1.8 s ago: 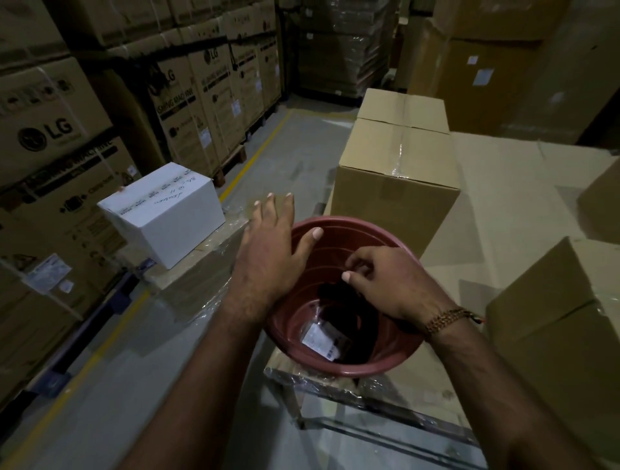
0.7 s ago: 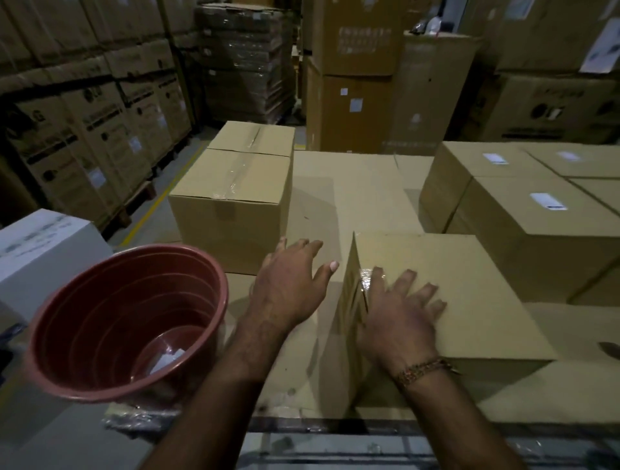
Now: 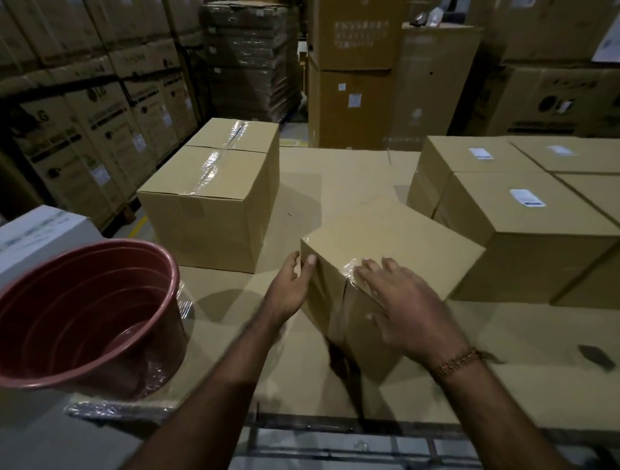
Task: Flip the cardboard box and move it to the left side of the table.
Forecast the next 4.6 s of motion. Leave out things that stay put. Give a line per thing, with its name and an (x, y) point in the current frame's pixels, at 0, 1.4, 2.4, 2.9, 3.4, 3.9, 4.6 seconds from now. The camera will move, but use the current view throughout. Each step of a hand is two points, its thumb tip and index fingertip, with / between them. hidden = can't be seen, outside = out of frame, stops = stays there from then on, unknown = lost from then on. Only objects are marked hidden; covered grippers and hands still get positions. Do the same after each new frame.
brown cardboard box: (387, 281) (349, 273) (325, 194) (316, 171) (311, 167) (309, 168) (309, 163)
left hand: (316, 253)/(307, 251) (311, 228)/(295, 216) (278, 145)/(272, 139) (268, 151)/(264, 142) (266, 148)/(265, 141) (266, 149)/(266, 141) (279, 126)/(276, 121)
right hand: (367, 314)/(356, 261) (388, 251)/(399, 243) (348, 172)/(356, 167) (334, 147)/(341, 145) (329, 142)/(335, 140) (328, 141)/(335, 139) (329, 133)/(339, 130)

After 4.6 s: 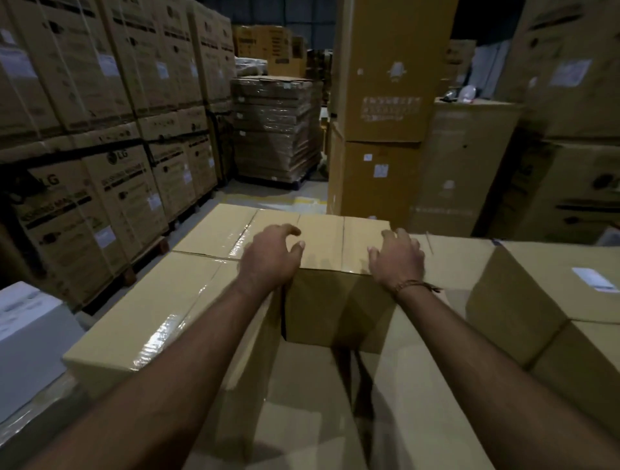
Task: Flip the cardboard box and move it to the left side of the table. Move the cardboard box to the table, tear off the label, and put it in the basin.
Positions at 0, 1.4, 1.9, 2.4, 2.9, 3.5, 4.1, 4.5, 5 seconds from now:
brown cardboard box: (586, 383) outside outside outside outside outside outside stops
left hand: (302, 241)/(297, 230) outside outside outside outside outside outside outside outside
right hand: (370, 245)/(383, 238) outside outside outside outside outside outside outside outside

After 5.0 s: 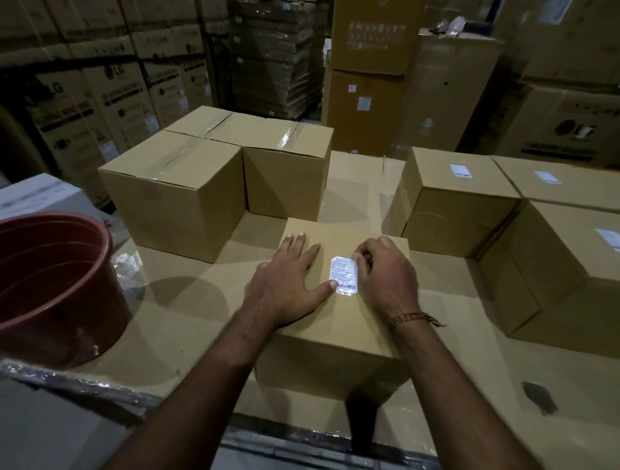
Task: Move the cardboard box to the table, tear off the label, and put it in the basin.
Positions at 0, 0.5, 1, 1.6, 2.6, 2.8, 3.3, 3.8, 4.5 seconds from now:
left hand: (335, 277)/(318, 234) (337, 278)/(318, 234) (336, 278)/(319, 236) (337, 277)/(319, 235) (336, 277)/(317, 236) (335, 278)/(318, 236) (338, 281)/(316, 236) (340, 292)/(316, 237) (342, 294)/(317, 238)
right hand: (360, 253)/(359, 258) (362, 251)/(362, 256) (365, 250)/(364, 256) (363, 246)/(365, 253) (351, 266)/(355, 272) (352, 265)/(354, 272) (345, 283)/(346, 262) (344, 279)/(355, 286) (347, 278)/(350, 280)

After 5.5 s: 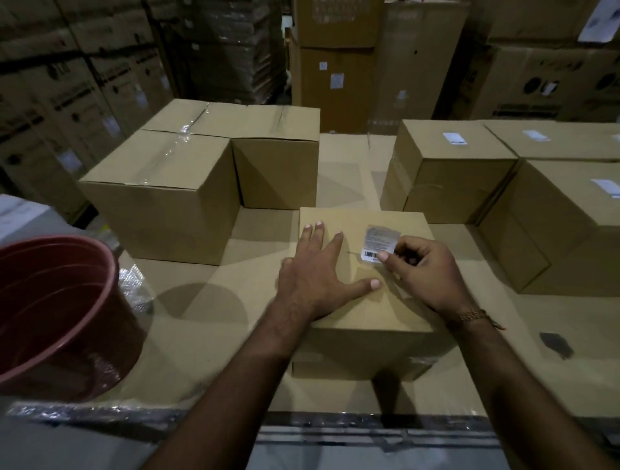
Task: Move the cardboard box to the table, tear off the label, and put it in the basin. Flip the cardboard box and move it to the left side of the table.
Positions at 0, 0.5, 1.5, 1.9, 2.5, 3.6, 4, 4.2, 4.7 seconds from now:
brown cardboard box: (368, 293) (368, 293) (368, 293) (368, 293) (368, 293) (368, 293) (390, 280) (390, 281) (398, 280)
white barcode label: (379, 245) (331, 231) (25, 317) (14, 329) (50, 323) hidden hidden hidden hidden
left hand: (377, 277)/(339, 226) (258, 246)/(208, 189) outside outside outside (100, 272)/(74, 221) (229, 303)/(199, 253) (261, 308)/(232, 264) (336, 293)/(310, 277)
right hand: (383, 253)/(382, 256) (338, 246)/(342, 234) (34, 307)/(42, 306) (21, 323)/(31, 311) (47, 311)/(61, 290) (180, 271)/(192, 263) (281, 309)/(339, 275) (307, 297)/(354, 265) (428, 269)/(433, 258)

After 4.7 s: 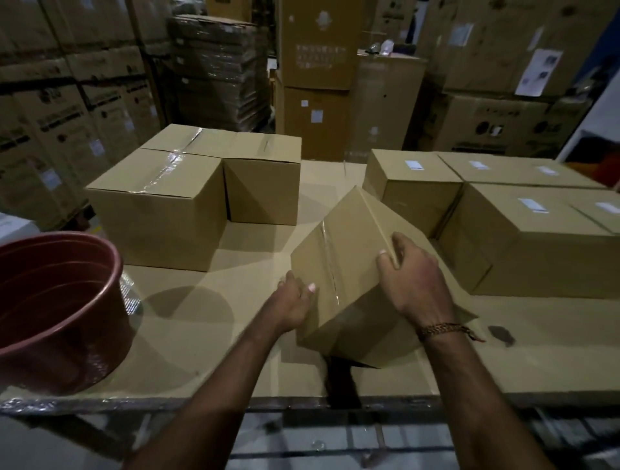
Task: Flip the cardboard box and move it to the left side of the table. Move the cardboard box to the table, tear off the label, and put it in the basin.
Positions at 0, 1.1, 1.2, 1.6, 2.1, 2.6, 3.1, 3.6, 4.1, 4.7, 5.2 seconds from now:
brown cardboard box: (368, 281) (298, 264) (293, 257) (272, 225) (254, 211) stops
left hand: (314, 281)/(291, 271) (266, 238)/(251, 222) (261, 231)/(249, 218) (213, 197)/(209, 190) (200, 211)/(192, 180) (201, 193)/(202, 173) (205, 203)/(197, 167) (223, 194)/(210, 168) (365, 188)/(351, 165) (412, 177)/(400, 163) (401, 172)/(390, 169)
right hand: (382, 250)/(388, 246) (340, 241)/(344, 223) (334, 231)/(337, 216) (312, 203)/(315, 191) (292, 188)/(297, 178) (288, 185)/(292, 175) (287, 185)/(293, 174) (324, 187)/(325, 192) (419, 203)/(413, 203) (449, 181)/(458, 168) (444, 183)/(446, 182)

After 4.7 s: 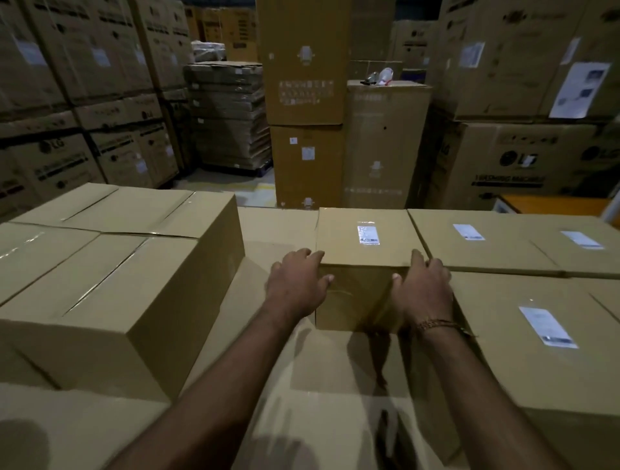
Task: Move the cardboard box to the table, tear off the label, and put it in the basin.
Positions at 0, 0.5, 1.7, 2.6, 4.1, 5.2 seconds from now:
brown cardboard box: (366, 264) (364, 265) (306, 404) outside outside outside
white barcode label: (368, 235) (368, 235) (368, 235) (368, 235) (368, 235) (239, 385)
left hand: (333, 272)/(321, 246) (331, 256)/(322, 246) (205, 374)/(196, 363) outside outside outside
right hand: (397, 275)/(416, 252) (398, 273)/(404, 269) (345, 364)/(383, 366) outside outside outside

